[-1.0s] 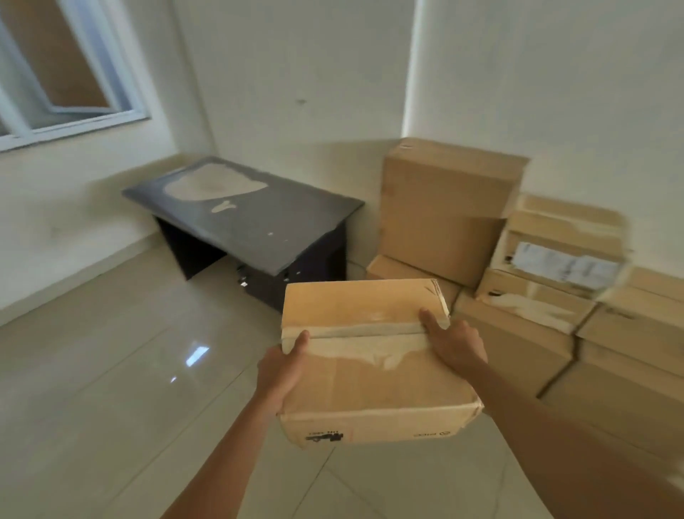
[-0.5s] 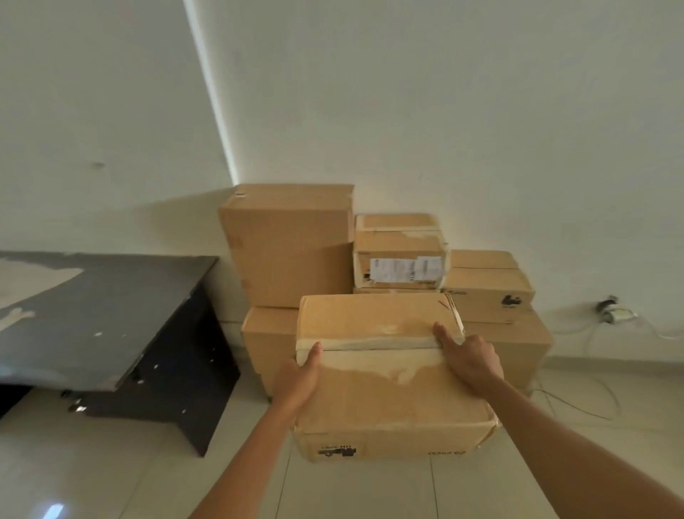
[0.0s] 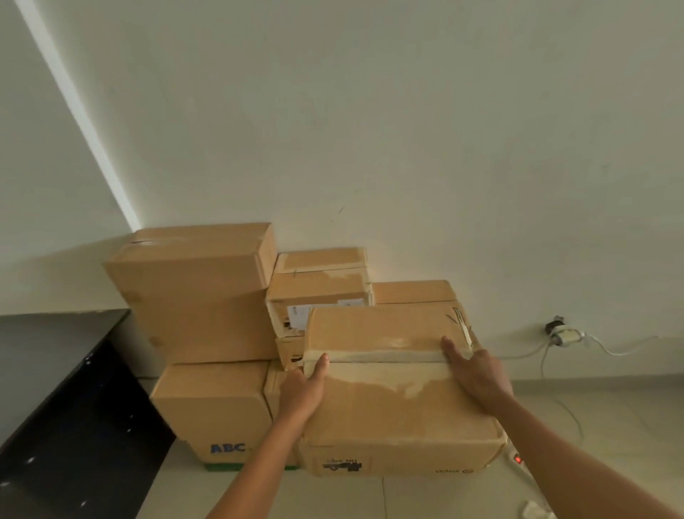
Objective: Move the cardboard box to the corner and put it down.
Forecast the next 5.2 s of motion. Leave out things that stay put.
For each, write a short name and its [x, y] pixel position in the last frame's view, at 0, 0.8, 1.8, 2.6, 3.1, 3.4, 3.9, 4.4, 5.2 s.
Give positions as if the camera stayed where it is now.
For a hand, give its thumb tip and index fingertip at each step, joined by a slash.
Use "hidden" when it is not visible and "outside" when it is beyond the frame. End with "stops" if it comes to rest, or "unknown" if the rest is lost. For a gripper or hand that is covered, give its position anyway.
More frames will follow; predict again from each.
taped cardboard box with black logo: [395, 390] [454, 319] [421, 306] [416, 307] [421, 295] [424, 289] stops
left hand: [324, 353]/[314, 375] [406, 265]/[399, 286] [391, 263]/[378, 257] [379, 269]/[367, 264] [333, 294]/[319, 317] [327, 291]/[316, 317] [322, 284]/[310, 308] [272, 304]/[272, 321] [266, 310]/[271, 317]
right hand: [444, 338]/[464, 370] [483, 261]/[499, 288] [449, 254]/[462, 270] [440, 256]/[459, 254] [382, 274]/[396, 259] [364, 298]/[376, 268] [365, 303]/[373, 269] [314, 328]/[304, 290] [254, 288]/[269, 264]

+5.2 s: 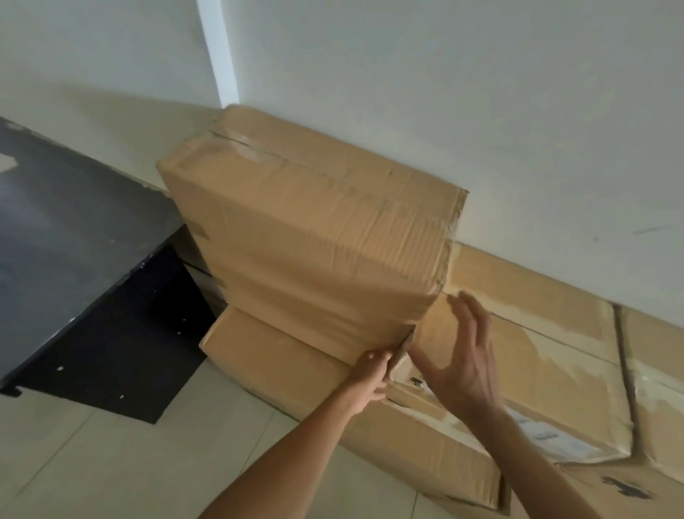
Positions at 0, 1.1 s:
left hand: [393, 346]/[397, 357] [355, 318]/[362, 332]
right hand: [407, 342]/[450, 297] [425, 363]/[447, 320]

